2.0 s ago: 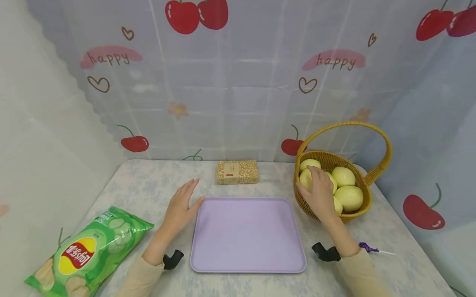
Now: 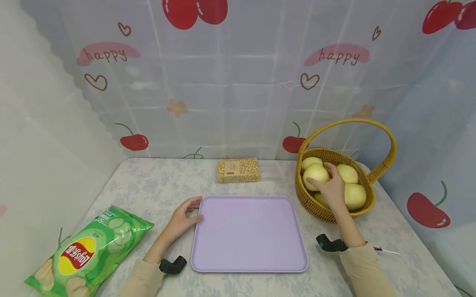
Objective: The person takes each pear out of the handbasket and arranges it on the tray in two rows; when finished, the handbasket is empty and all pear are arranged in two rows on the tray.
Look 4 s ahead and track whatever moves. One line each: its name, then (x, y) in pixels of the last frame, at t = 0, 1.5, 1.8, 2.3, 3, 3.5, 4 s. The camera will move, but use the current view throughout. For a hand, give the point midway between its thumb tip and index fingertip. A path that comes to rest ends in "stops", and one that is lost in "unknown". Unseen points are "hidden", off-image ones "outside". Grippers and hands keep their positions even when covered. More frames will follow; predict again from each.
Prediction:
pale yellow pear: (316, 177) (237, 201) (226, 208) stops
right hand: (318, 170) (238, 191) (229, 197) (227, 198) (232, 192) (259, 180) (310, 171)

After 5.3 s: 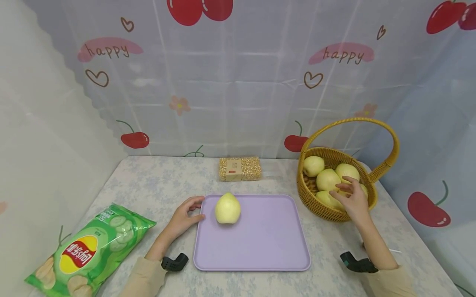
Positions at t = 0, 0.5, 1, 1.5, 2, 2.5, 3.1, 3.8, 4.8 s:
pale yellow pear: (329, 200) (329, 200) (330, 199) (328, 197) (330, 194) (329, 184) (296, 185) (265, 204) (253, 210)
right hand: (339, 183) (334, 190) (333, 190) (333, 189) (333, 185) (335, 174) (299, 177) (267, 196) (261, 199)

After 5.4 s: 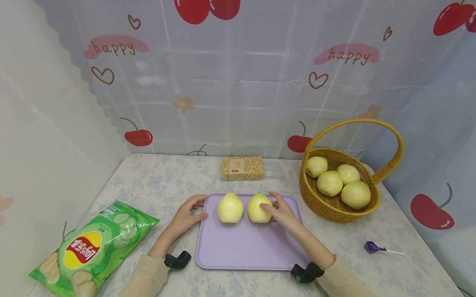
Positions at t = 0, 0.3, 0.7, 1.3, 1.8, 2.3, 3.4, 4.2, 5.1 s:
right hand: (267, 199) (268, 197) (268, 197) (271, 194) (288, 182) (329, 167) (341, 167) (327, 179) (333, 169)

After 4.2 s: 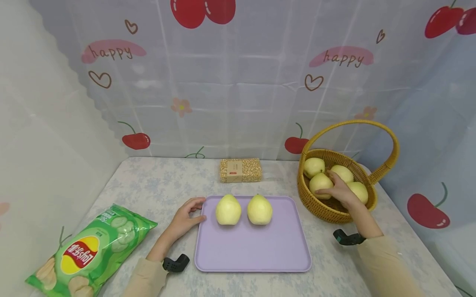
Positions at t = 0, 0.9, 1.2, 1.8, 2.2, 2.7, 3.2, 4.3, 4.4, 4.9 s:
pale yellow pear: (321, 186) (325, 177) (325, 176) (307, 185) (292, 202) (289, 209) stops
right hand: (324, 180) (330, 170) (329, 169) (310, 179) (294, 197) (290, 203) (289, 204) (290, 203) (291, 203) (310, 185)

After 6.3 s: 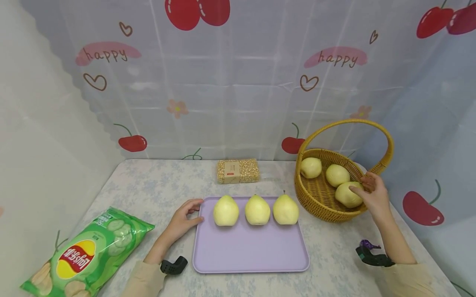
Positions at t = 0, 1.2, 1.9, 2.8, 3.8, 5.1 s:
pale yellow pear: (349, 195) (344, 194) (342, 189) (305, 192) (233, 244) (225, 252)
right hand: (360, 178) (344, 185) (345, 181) (309, 183) (232, 237) (225, 244)

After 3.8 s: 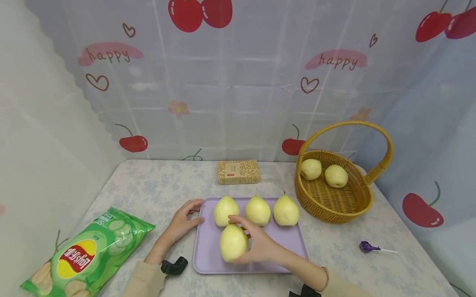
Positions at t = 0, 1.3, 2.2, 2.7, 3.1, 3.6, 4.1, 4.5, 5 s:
pale yellow pear: (234, 244) (226, 253) stops
right hand: (232, 237) (226, 244) (232, 233) (286, 179) (334, 157) (345, 156) (346, 159) (345, 161) (343, 166)

